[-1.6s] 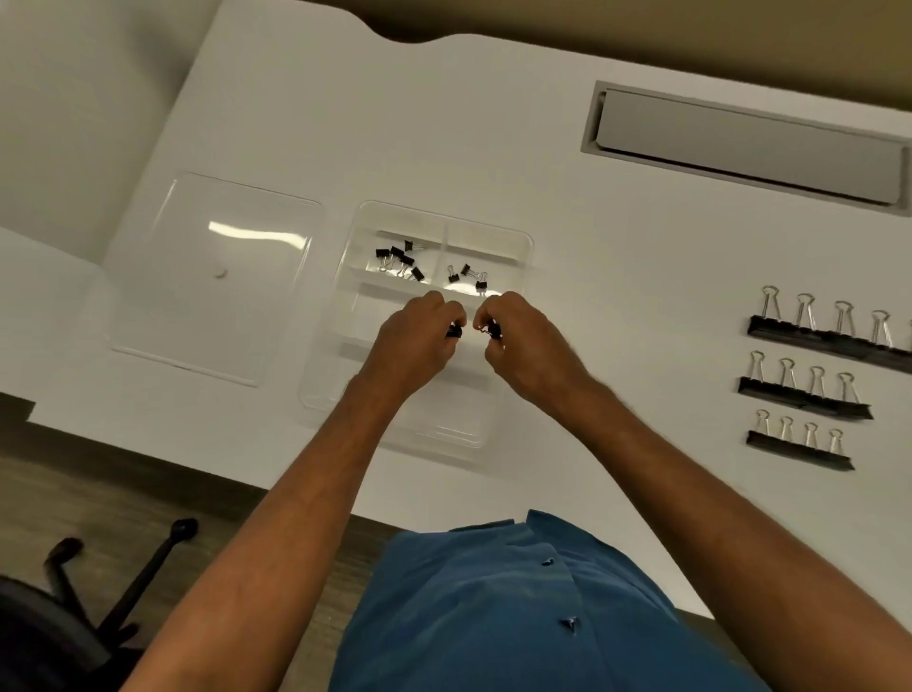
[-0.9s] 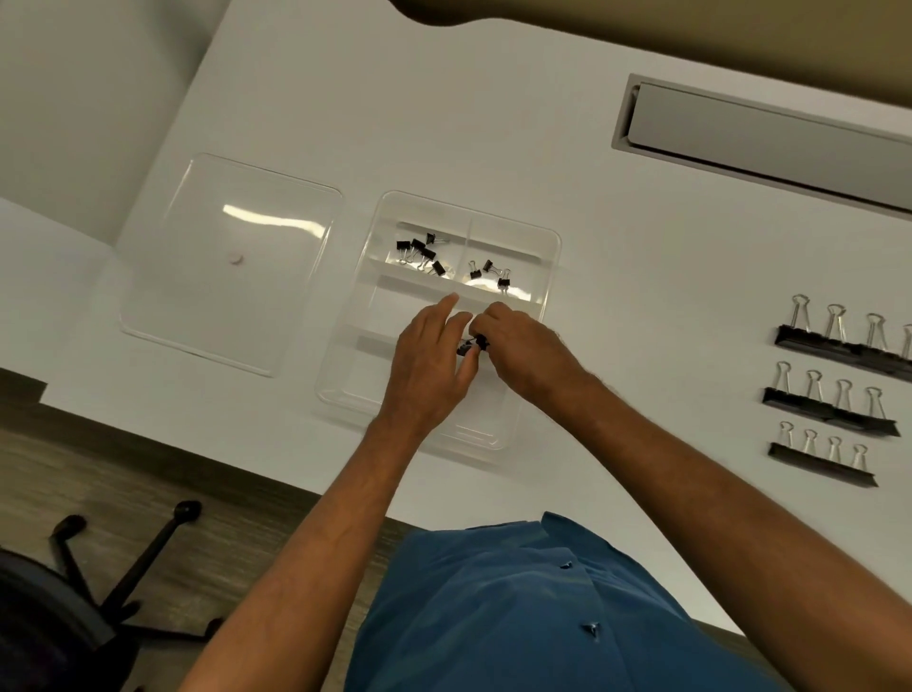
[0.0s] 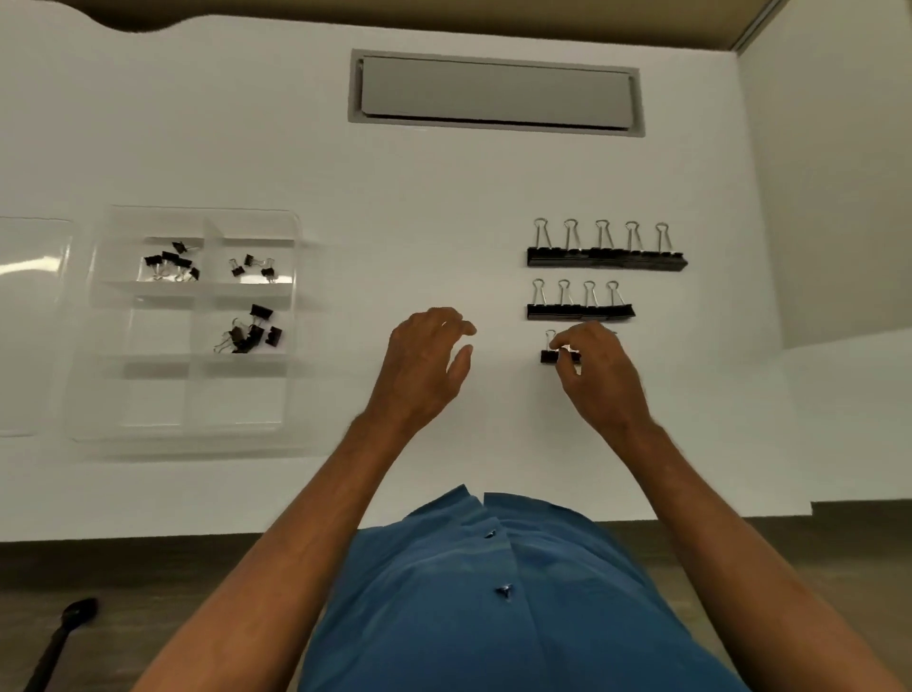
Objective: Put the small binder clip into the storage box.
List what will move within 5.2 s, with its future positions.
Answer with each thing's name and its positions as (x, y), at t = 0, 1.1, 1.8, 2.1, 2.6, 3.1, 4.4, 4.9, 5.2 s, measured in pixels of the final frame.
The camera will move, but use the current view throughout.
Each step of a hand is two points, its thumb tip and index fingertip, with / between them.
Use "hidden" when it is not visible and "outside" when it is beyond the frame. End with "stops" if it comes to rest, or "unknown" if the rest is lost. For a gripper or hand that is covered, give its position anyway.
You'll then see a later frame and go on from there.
bunch of medium black binder clips: (556, 355) (567, 357) (581, 372) (573, 368) (437, 344) (218, 336) (165, 341) (147, 328) (147, 328)
bunch of medium black binder clips: hidden (618, 353) (614, 370) (617, 372) (494, 353) (302, 322) (158, 335) (172, 333) (180, 332)
left hand: (472, 350)/(476, 334) (563, 364)/(566, 347) (586, 375)/(585, 366) (579, 375)/(581, 362) (434, 354)/(437, 337) (221, 343)/(215, 325) (150, 352)/(121, 321) (210, 341)/(202, 314) (347, 343)/(344, 318)
right hand: (574, 353)/(564, 345) (616, 363)/(607, 342) (614, 378)/(608, 366) (612, 381)/(607, 366) (485, 361)/(478, 344) (301, 333)/(290, 315) (161, 336)/(132, 323) (305, 300)/(288, 297) (461, 331)/(447, 325)

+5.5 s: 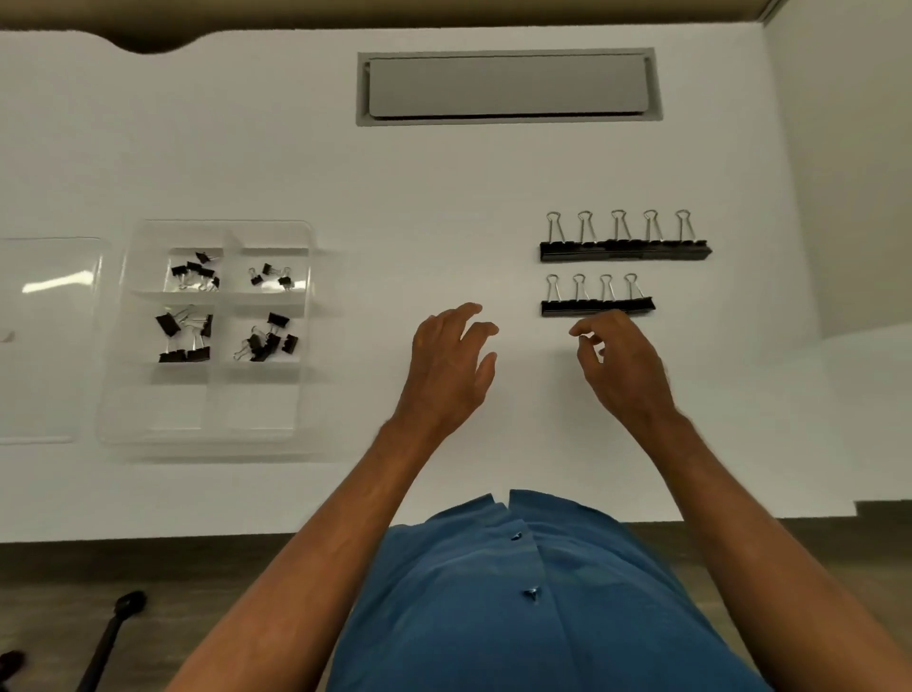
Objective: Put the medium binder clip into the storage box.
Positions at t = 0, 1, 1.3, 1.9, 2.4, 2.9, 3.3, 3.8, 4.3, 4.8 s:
bunch of large black binder clips: (569, 307) (564, 309) (559, 304) (591, 313) (569, 326) (438, 356) (284, 390) (273, 403) (261, 408) (253, 409)
bunch of large black binder clips: (626, 304) (638, 301) (620, 299) (607, 315) (613, 316) (495, 337) (329, 364) (277, 400) (274, 405) (285, 394)
left hand: (488, 357)/(488, 331) (550, 317)/(561, 305) (561, 313)/(569, 295) (582, 320)/(591, 305) (553, 334)/(574, 322) (424, 373)/(428, 347) (278, 406)/(274, 381) (259, 417)/(259, 403) (239, 418)/(229, 391) (236, 411)/(228, 381)
right hand: (587, 341)/(577, 333) (660, 311)/(642, 291) (632, 307)/(619, 287) (622, 321)/(616, 307) (615, 324)/(624, 315) (478, 351)/(483, 337) (311, 383)/(310, 363) (269, 419)/(260, 399) (266, 417)/(257, 400) (285, 390)/(274, 382)

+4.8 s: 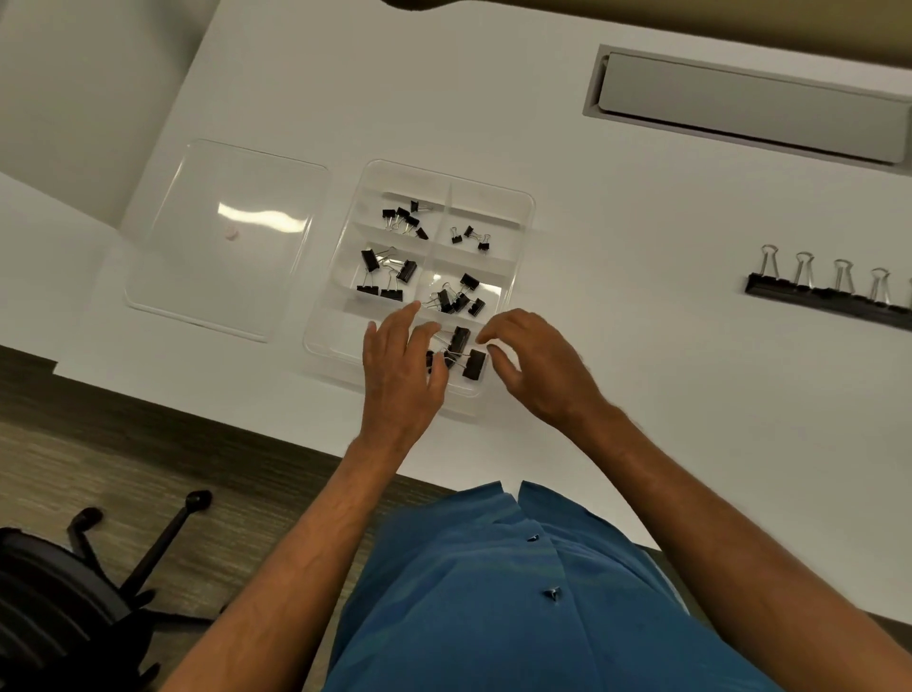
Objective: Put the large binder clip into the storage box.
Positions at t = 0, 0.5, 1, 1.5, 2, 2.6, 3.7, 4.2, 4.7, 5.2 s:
bunch of extra-large black binder clips: (782, 291) (782, 291) (782, 291) (782, 289) (774, 285) (797, 271) (794, 282) (786, 283) (777, 314) (613, 341)
bunch of extra-large black binder clips: (869, 311) (869, 311) (869, 311) (874, 317) outside (908, 302) (821, 293) (820, 300) (829, 321) (676, 311)
left hand: (435, 357)/(434, 326) (591, 326)/(599, 299) (767, 315)/(778, 286) (771, 302)/(781, 281) (775, 292)/(777, 284) (807, 279)/(810, 259) (798, 289)/(798, 279) (782, 287)/(782, 279) (767, 324)/(776, 311) (616, 356)/(617, 328)
right hand: (492, 350)/(483, 339) (712, 371)/(710, 356) (891, 369)/(902, 342) outside outside outside (866, 304)/(850, 281) (870, 317)/(849, 292) (862, 336)/(848, 316) (695, 327)/(688, 294)

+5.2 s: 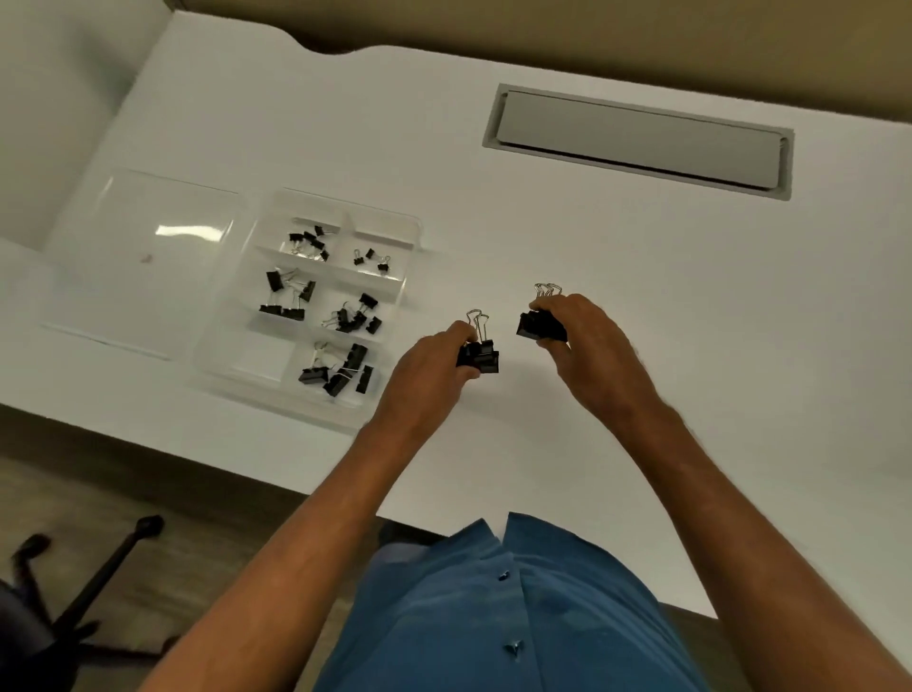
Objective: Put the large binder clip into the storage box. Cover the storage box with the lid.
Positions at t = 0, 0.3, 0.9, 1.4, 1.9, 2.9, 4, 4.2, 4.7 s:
bunch of extra-large black binder clips: (479, 355) (325, 340) (254, 358) (243, 359) (239, 360) (243, 361) stops
bunch of extra-large black binder clips: (542, 325) (380, 319) (262, 354) (262, 360) (253, 358) (255, 356) (278, 348) stops
left hand: (475, 368)/(474, 342) (298, 358)/(295, 328) (230, 363)/(232, 335) (218, 353)/(222, 328) (215, 356)/(205, 323) (201, 325)/(199, 326) (105, 258)/(99, 250) (88, 251)/(65, 241) (78, 240)/(54, 241)
right hand: (546, 339)/(537, 309) (362, 331)/(349, 303) (268, 360)/(231, 344) (261, 364)/(228, 342) (254, 365)/(237, 340) (217, 313)/(210, 308) (172, 245)/(186, 236) (180, 260)/(196, 257) (192, 254)/(212, 241)

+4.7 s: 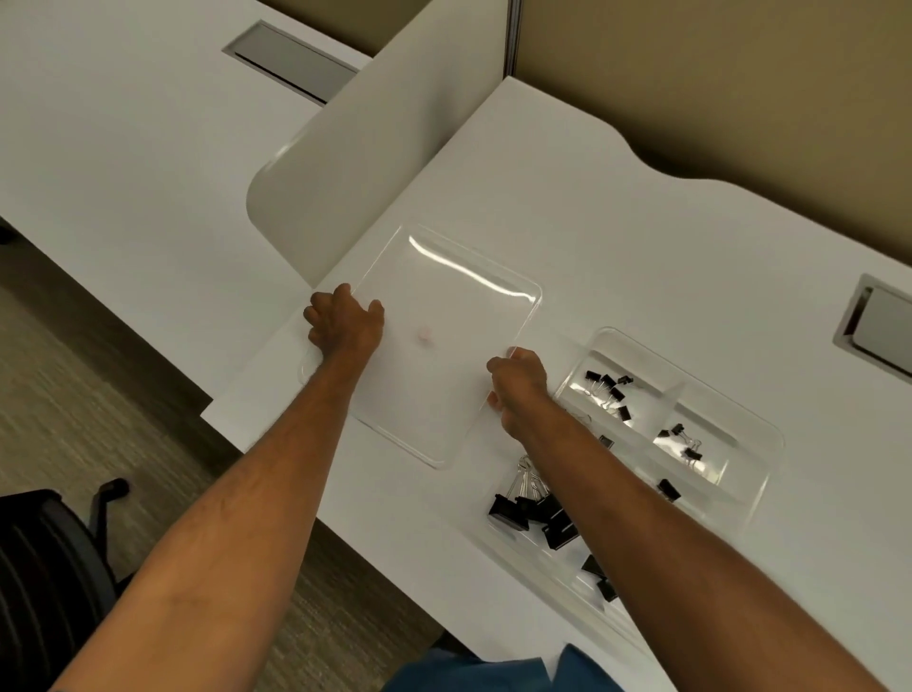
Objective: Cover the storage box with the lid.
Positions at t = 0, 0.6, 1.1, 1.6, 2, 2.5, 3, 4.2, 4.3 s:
clear plastic lid: (423, 338) (495, 225) (685, 345) (665, 464) (633, 476) stops
left hand: (375, 303)/(346, 290) (402, 182)/(384, 150) (554, 272)/(554, 256) (563, 416)/(571, 382) (543, 431)/(544, 404) (543, 431)/(538, 425) (544, 420)/(531, 441) (594, 362)/(574, 382) (594, 363)/(576, 382)
right hand: (492, 365)/(504, 348) (627, 291)/(613, 256) (858, 434)/(872, 407) (781, 543)/(788, 524) (732, 538)/(752, 522) (732, 534)/(750, 513) (743, 536)/(732, 515) (782, 425)/(753, 432) (790, 414)/(757, 420)

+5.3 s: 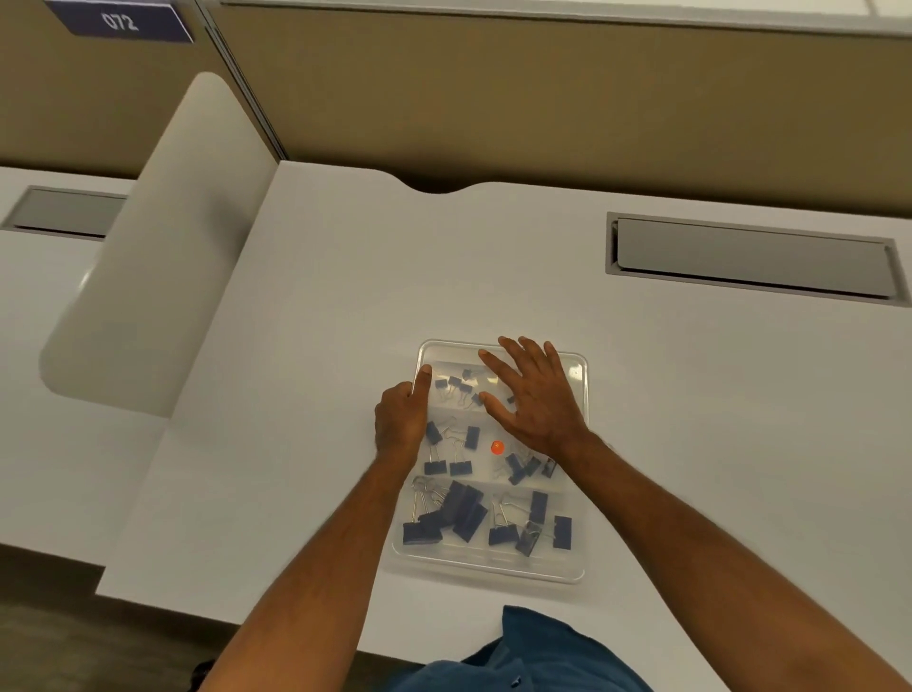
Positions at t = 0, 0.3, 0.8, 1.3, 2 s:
left hand: (423, 369)/(427, 396) (423, 368)/(426, 399) (424, 370)/(424, 399) (442, 443)/(408, 408) (444, 446)/(415, 408)
right hand: (484, 394)/(489, 353) (496, 437)/(512, 386) (495, 505)/(522, 443) stops

